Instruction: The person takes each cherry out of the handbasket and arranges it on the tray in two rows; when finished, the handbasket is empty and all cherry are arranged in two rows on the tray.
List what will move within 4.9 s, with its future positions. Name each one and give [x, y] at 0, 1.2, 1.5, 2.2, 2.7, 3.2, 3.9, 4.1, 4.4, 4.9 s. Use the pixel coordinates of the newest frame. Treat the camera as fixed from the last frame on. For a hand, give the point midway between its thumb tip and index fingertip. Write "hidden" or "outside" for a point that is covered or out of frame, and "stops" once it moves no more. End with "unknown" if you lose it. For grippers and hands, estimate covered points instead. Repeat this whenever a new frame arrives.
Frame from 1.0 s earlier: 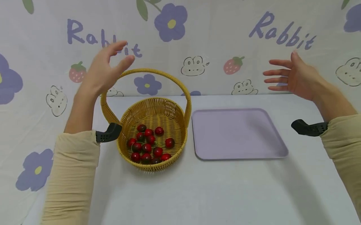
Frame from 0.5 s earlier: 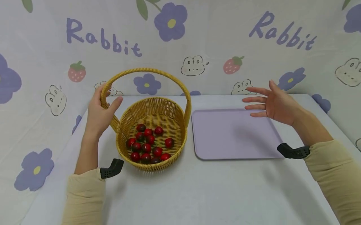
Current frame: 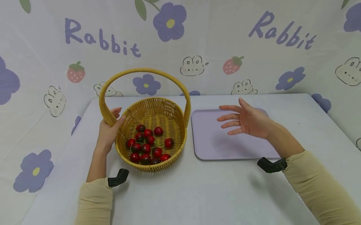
red cherry with stem: [169, 143] [169, 143] [169, 143] [169, 143] [164, 138] [160, 133] [174, 130] [182, 130] [192, 132] [207, 125]
left hand: [131, 112] [134, 120] stops
right hand: [227, 105] [163, 116] [161, 118] [164, 137] [166, 141] [162, 132] [173, 129] [181, 129] [190, 129] [205, 126]

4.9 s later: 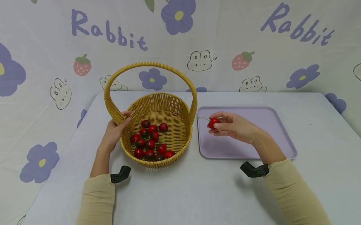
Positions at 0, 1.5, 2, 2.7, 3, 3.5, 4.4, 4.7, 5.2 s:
right hand: [212, 123] [210, 118] [210, 119] [211, 118] [213, 117] [218, 110] [197, 121] [180, 122] [163, 116]

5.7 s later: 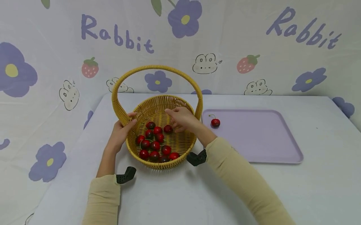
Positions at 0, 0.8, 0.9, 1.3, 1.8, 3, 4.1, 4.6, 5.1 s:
dark red cherry with stem: [168, 129] [168, 129] [168, 130] [168, 131] [165, 125] [186, 131] [222, 126] [226, 124] [225, 123]
right hand: [172, 112] [171, 120] [170, 123] [170, 129] [168, 124] [186, 124] [220, 123] [225, 121] [224, 120]

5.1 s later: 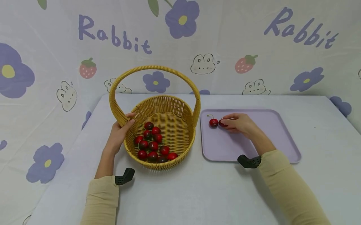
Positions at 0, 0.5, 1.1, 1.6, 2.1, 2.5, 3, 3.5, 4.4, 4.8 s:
right hand: [222, 120] [222, 119] [222, 120] [222, 120] [225, 116] [231, 112] [222, 119] [202, 125] [167, 126] [165, 134]

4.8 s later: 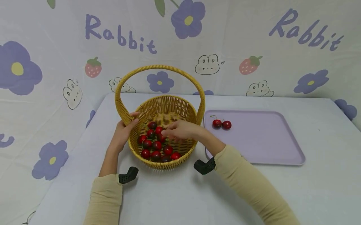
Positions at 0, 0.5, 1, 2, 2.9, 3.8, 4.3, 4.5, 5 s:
red cherry with stem: [168, 151] [168, 152] [168, 144] [184, 134] [216, 124] [236, 115] [237, 123] stops
right hand: [169, 134] [168, 146] [168, 142] [184, 130] [215, 121] [234, 113] [235, 120] stops

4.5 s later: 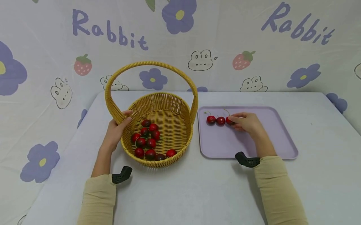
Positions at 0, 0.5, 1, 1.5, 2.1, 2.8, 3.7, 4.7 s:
right hand: [229, 117] [228, 117] [229, 117] [231, 115] [232, 103] [223, 100] [174, 126] [168, 148]

